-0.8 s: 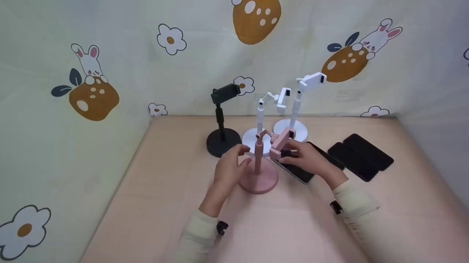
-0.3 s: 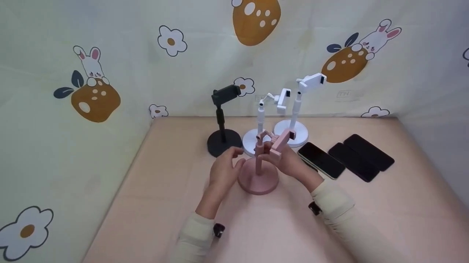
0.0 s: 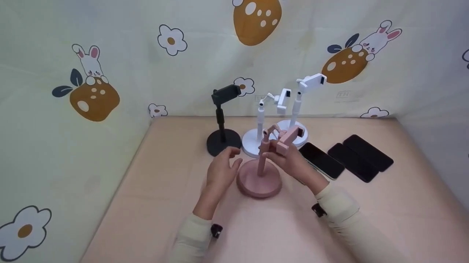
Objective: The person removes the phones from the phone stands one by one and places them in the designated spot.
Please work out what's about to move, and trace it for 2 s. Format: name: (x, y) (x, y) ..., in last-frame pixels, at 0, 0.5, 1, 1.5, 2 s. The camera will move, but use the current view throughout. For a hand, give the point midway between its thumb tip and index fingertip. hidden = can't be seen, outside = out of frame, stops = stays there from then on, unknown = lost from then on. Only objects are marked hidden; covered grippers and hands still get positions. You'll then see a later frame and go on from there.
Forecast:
pink phone stand: (261, 167) (291, 149) (317, 130) (330, 120) (328, 121)
right hand: (259, 153) (291, 132) (320, 114) (336, 103) (334, 104)

